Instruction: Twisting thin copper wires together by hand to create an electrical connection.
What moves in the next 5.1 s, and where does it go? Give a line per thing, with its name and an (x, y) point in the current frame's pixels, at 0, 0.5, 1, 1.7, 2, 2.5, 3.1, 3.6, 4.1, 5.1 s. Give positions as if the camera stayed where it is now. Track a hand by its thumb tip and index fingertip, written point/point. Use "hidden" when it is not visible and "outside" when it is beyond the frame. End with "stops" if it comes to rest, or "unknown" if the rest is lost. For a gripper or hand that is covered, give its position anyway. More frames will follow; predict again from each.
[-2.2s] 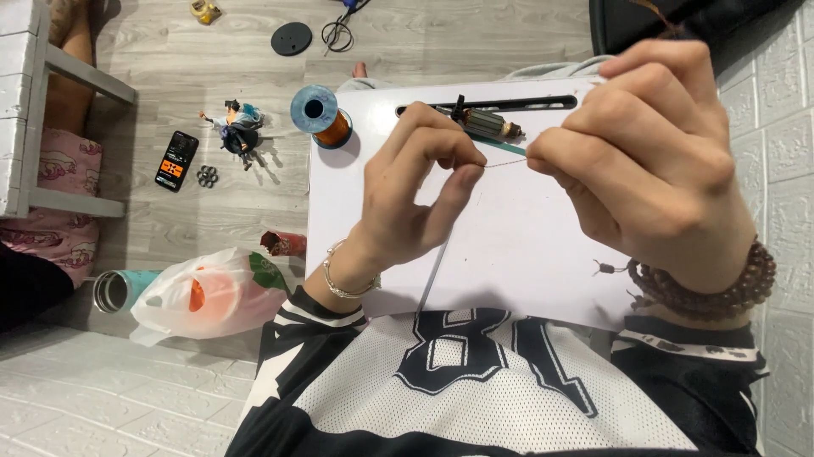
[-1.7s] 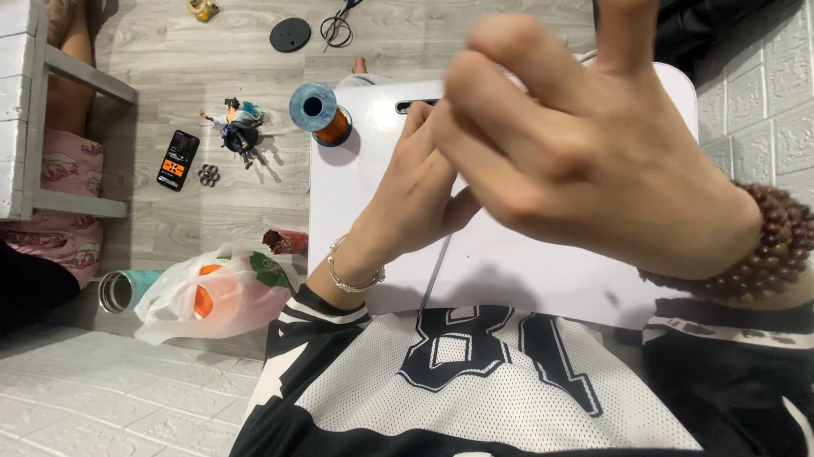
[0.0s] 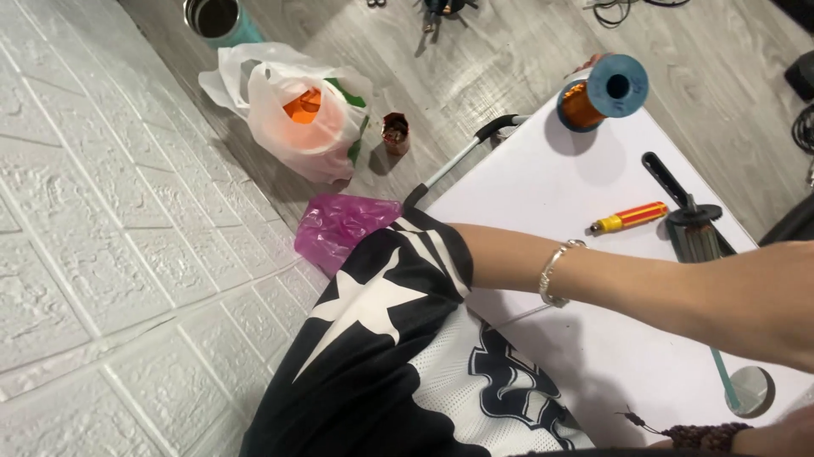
long twisted copper wire: hidden hidden hidden hidden hidden (630, 442) hidden hidden hidden outside
short thin copper wire strand: hidden hidden hidden (634, 304) (651, 302) (657, 299) (654, 291) (655, 291) (699, 331) outside

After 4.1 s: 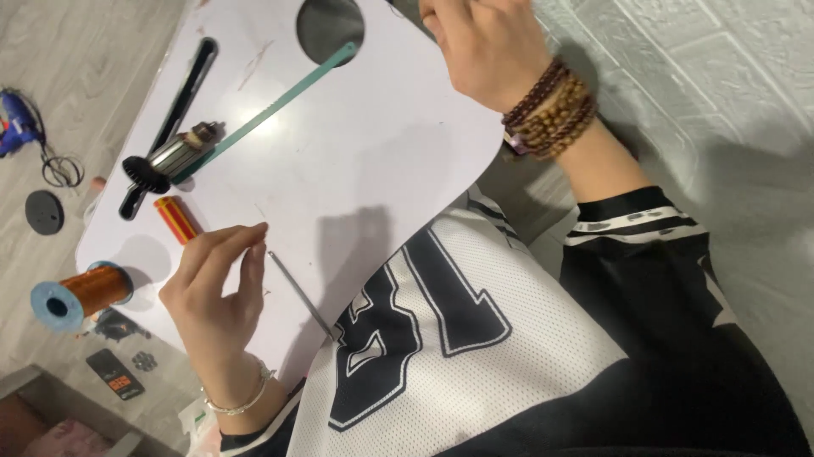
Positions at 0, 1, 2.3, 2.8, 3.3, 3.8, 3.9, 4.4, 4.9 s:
long twisted copper wire: hidden (11, 307) outside outside (7, 372) (16, 380) (8, 387) (40, 393) (28, 407)
short thin copper wire strand: (262, 217) outside outside outside outside (12, 380) (4, 387) outside outside
left hand: (258, 236)/(263, 232) outside outside outside outside outside outside outside outside
right hand: (439, 3)/(435, 19) outside/(4, 293) outside (0, 338)/(22, 316) (30, 331)/(38, 305) (72, 320)/(54, 325) (63, 334)/(47, 338) (53, 346)/(44, 371) (61, 363)/(51, 376)

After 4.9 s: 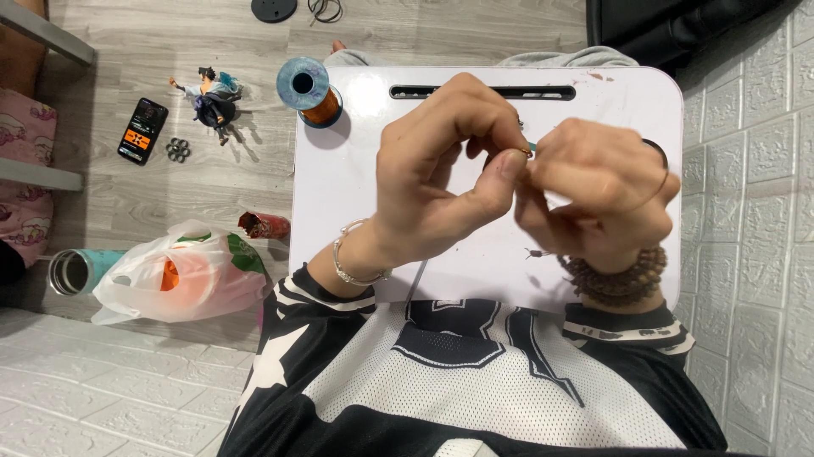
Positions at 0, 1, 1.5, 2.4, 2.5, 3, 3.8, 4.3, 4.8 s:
long twisted copper wire: (636, 203) (650, 254) (649, 261) (645, 256) (644, 258) (636, 265) (519, 156) (526, 165) (614, 135)
short thin copper wire strand: (528, 152) (542, 195) (540, 198) (532, 196) (533, 196) (531, 197) (516, 152) (522, 164) (524, 165)
left hand: (518, 148)/(504, 155) (535, 193)/(533, 181) (537, 195)/(529, 185) (528, 190)/(528, 177) (525, 192)/(521, 181) (527, 192)/(527, 179) (505, 149)/(497, 153) (514, 158)/(505, 159) (517, 160)/(506, 162)
right hand: (516, 169)/(528, 174) (556, 187)/(552, 177) (550, 187)/(554, 177) (534, 188)/(544, 179) (542, 187)/(546, 177) (542, 187)/(546, 182) (505, 182)/(517, 156) (536, 168)/(535, 159) (532, 157)/(538, 153)

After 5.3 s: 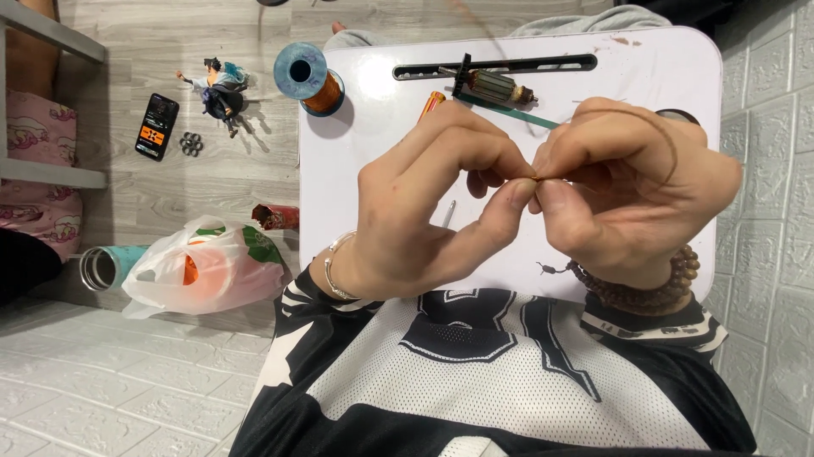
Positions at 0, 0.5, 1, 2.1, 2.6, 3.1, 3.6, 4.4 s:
long twisted copper wire: (661, 133) (718, 147) (657, 180) (662, 213) (679, 219) (673, 216) (676, 220) (752, 240)
short thin copper wire strand: (535, 180) (542, 184) (521, 175) (531, 187) (537, 197) (532, 197) (523, 196) (533, 199)
left hand: (528, 174)/(510, 175) (529, 179)/(521, 173) (513, 168)/(498, 163) (522, 182)/(510, 179) (531, 191)/(521, 184) (523, 193)/(518, 186) (520, 193)/(501, 186) (527, 193)/(515, 187)
right hand: (550, 170)/(555, 167) (550, 174)/(550, 165) (530, 164)/(526, 158) (539, 179)/(548, 170) (543, 189)/(552, 189) (538, 187)/(545, 186) (528, 190)/(533, 187) (539, 187)/(554, 178)

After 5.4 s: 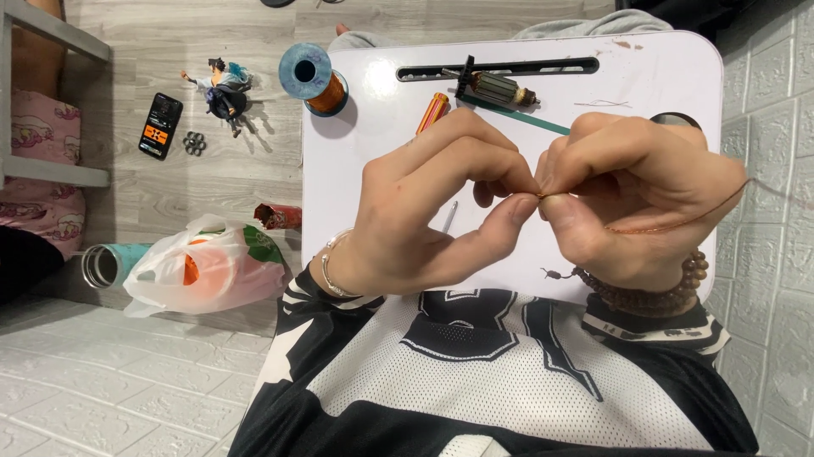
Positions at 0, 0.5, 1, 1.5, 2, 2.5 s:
long twisted copper wire: (680, 225) (669, 204) (676, 224) (666, 212) (576, 306) (647, 254)
short thin copper wire strand: (539, 196) (529, 190) (530, 185) (525, 185) (535, 200) (545, 221)
left hand: (530, 193)/(523, 184) (522, 188)/(507, 183) (526, 180)/(506, 179) (519, 179)/(499, 177) (529, 194)/(518, 185) (540, 217)/(531, 203)
right hand: (545, 180)/(554, 180) (538, 189)/(539, 179) (535, 184)/(535, 187) (520, 190)/(523, 189) (542, 187)/(558, 172) (551, 216)/(563, 195)

